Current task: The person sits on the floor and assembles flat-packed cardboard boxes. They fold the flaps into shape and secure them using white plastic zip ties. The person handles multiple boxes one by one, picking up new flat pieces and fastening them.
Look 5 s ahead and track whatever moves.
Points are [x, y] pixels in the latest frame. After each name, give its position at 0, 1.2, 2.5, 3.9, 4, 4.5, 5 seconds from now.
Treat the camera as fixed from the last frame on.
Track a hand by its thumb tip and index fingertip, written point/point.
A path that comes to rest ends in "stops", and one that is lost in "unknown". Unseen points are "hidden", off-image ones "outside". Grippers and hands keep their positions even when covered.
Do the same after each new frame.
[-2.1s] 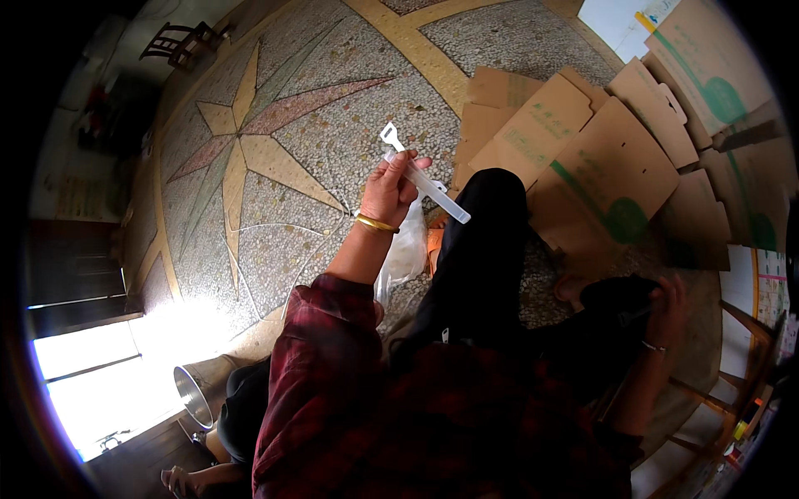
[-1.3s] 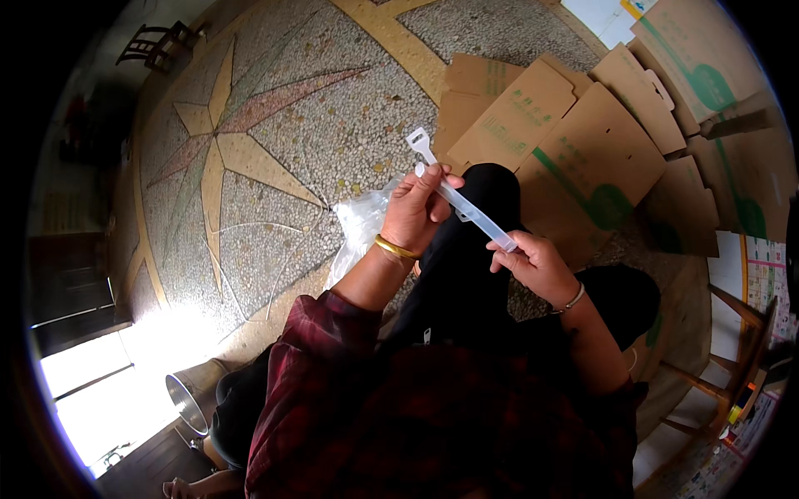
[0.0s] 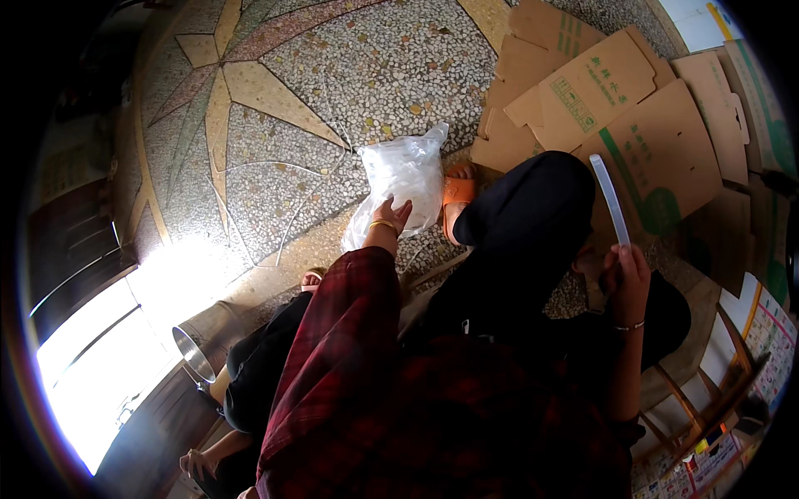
long white plastic handle strip: [615, 212] [626, 267] [623, 176] [713, 93] [711, 186] [645, 193] hidden
flat brown cardboard box with green print: [624, 135] [624, 135] [623, 145] [658, 192] [658, 216] [632, 213] [654, 210]
left hand: [390, 195]/[393, 201] [615, 266]/[607, 261] [621, 185]/[619, 194] [704, 115]/[684, 127] [700, 201]/[679, 204] [638, 198]/[635, 180] [664, 193]/[662, 180]
right hand: [627, 247]/[614, 249] [634, 284]/[632, 269] [682, 207]/[676, 209] [697, 265]/[703, 252] [698, 264]/[706, 252] [688, 270]/[696, 254] [668, 267]/[670, 239]

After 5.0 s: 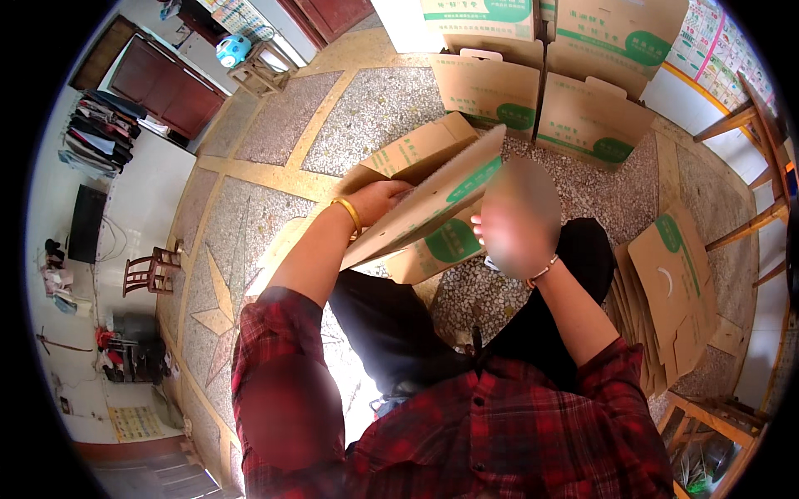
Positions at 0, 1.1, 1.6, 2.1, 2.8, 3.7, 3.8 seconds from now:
long white plastic handle strip: hidden [422, 170] [448, 144] [455, 112] [434, 188] stops
white plastic tie with slotted ends: hidden [406, 196] [432, 152] [403, 150] [405, 152] [402, 160] [403, 161]
flat brown cardboard box with green print: [412, 218] [371, 219] [371, 219] [371, 219] [392, 202] stops
left hand: [409, 203]/[415, 195] [401, 140]/[449, 169] [445, 143]/[475, 148] [412, 140]/[440, 146] [396, 162]/[407, 153] [396, 168]/[407, 161] [398, 169]/[409, 163]
right hand: [498, 216]/[487, 200] [432, 171]/[425, 168] [471, 122]/[472, 116] [499, 80]/[485, 75] [448, 194]/[442, 186] [440, 201]/[433, 197] [438, 200]/[432, 195]

